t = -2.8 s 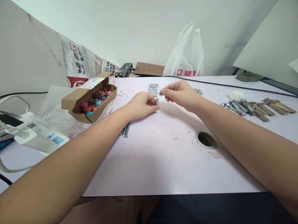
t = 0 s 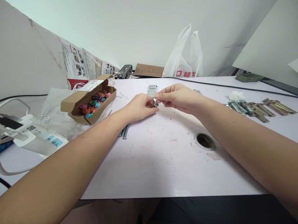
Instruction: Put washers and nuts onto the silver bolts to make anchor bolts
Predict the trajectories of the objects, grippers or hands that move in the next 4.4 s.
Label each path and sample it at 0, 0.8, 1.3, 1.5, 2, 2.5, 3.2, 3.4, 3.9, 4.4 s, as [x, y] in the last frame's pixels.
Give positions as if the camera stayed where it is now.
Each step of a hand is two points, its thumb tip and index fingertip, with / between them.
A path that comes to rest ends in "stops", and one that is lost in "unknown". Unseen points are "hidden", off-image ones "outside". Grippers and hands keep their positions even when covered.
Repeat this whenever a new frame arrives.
silver hex nut: hidden hidden [195, 95] [194, 95] [156, 103] stops
right hand: [155, 98]/[160, 102] [189, 94]/[191, 95] [196, 96]/[200, 97] [196, 97]/[202, 97] [158, 103]/[162, 106] [156, 105]/[157, 106] [157, 104]/[154, 108] [155, 105]/[158, 105] [156, 108]/[158, 105] [168, 76]/[171, 101]

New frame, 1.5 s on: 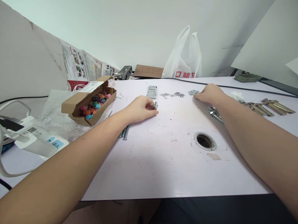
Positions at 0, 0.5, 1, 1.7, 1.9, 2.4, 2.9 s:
silver hex nut: [194, 96] [156, 104] stops
right hand: [196, 97]/[202, 97] [158, 103]/[162, 106] [156, 106]/[157, 107] [157, 105]/[154, 108] [155, 106]/[158, 106] [157, 109]/[158, 106] [168, 78]/[171, 102]

